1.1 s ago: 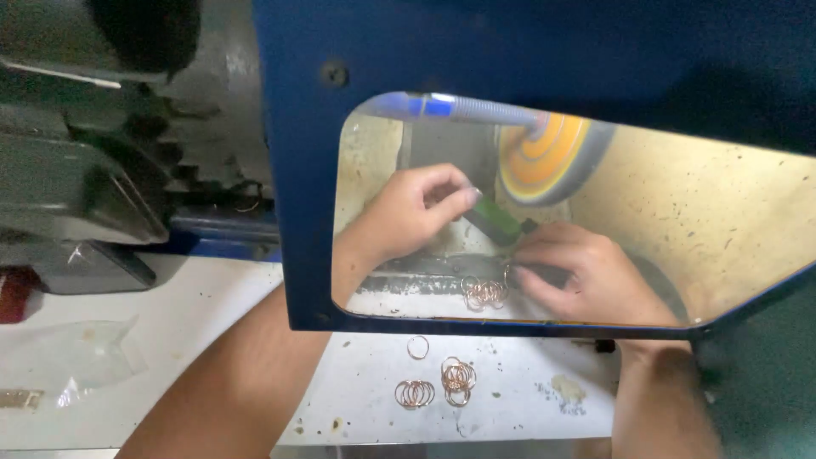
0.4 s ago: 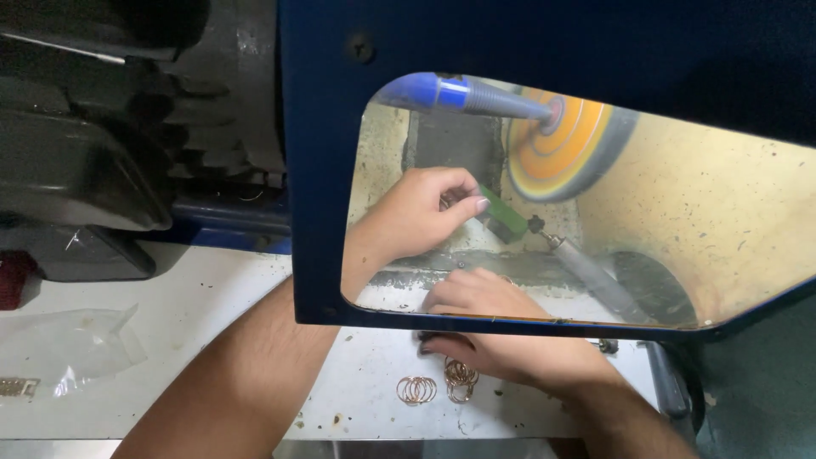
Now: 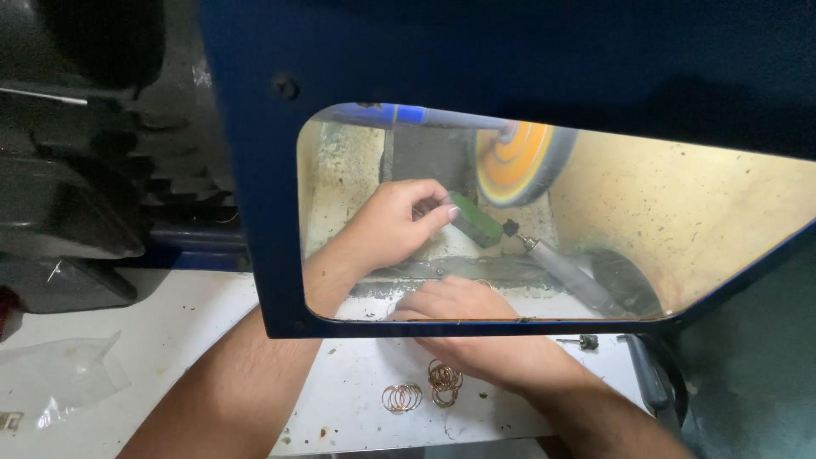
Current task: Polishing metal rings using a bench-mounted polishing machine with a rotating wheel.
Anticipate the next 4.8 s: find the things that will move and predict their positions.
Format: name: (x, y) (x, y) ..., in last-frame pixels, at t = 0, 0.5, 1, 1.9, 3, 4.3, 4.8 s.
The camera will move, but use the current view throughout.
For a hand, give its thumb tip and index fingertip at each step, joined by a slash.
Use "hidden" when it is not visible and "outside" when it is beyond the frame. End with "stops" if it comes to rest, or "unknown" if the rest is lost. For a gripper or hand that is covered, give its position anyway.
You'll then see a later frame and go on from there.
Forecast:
green polishing compound bar: (474, 219) (474, 219) (474, 219) (494, 233) (470, 228) hidden hidden
single copper ring: hidden hidden (463, 222) (432, 178) (472, 213) (488, 222) (487, 211)
small bunch of copper rings: (423, 208) (421, 207) (423, 211) (404, 170) hidden hidden hidden
left hand: (454, 212)/(451, 217) (449, 207)/(451, 210) (462, 220)/(457, 215) (429, 172)/(423, 166) (463, 208)/(460, 196) (484, 224)/(484, 240) (482, 210)/(484, 215)
right hand: (404, 323)/(399, 323) (408, 311)/(411, 312) (485, 225)/(484, 211) (472, 250)/(485, 215) (477, 232)/(477, 214) (497, 227)/(488, 207) (487, 219)/(482, 209)

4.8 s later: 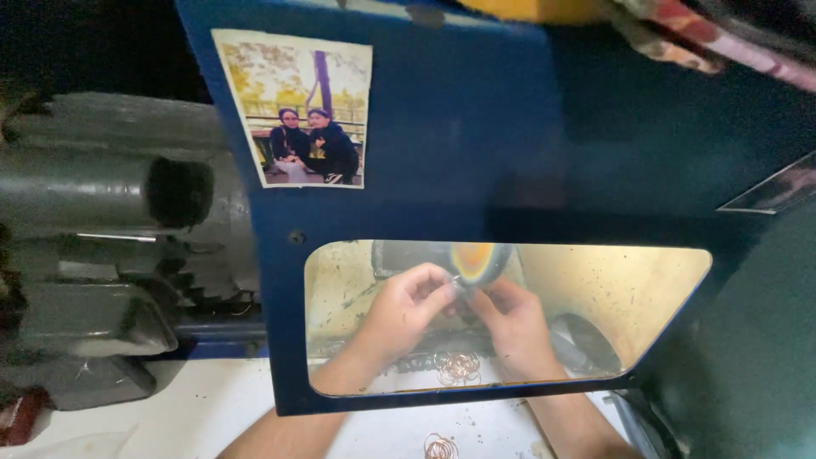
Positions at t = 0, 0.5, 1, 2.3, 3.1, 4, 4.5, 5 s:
single copper ring: (463, 284) (461, 289) (461, 290) (462, 292) (457, 294) (458, 288) (462, 292) (464, 305)
left hand: (457, 284)/(459, 288) (458, 288)/(463, 284) (457, 288)/(461, 286) (464, 292)/(457, 282) (452, 299)/(448, 296) (449, 289)/(451, 287) (455, 293)/(460, 294) (461, 311)/(458, 315)
right hand: (464, 291)/(460, 282) (468, 293)/(460, 285) (463, 293)/(456, 283) (463, 290)/(456, 282) (458, 295)/(452, 289) (460, 290)/(454, 277) (462, 290)/(455, 283) (470, 308)/(460, 296)

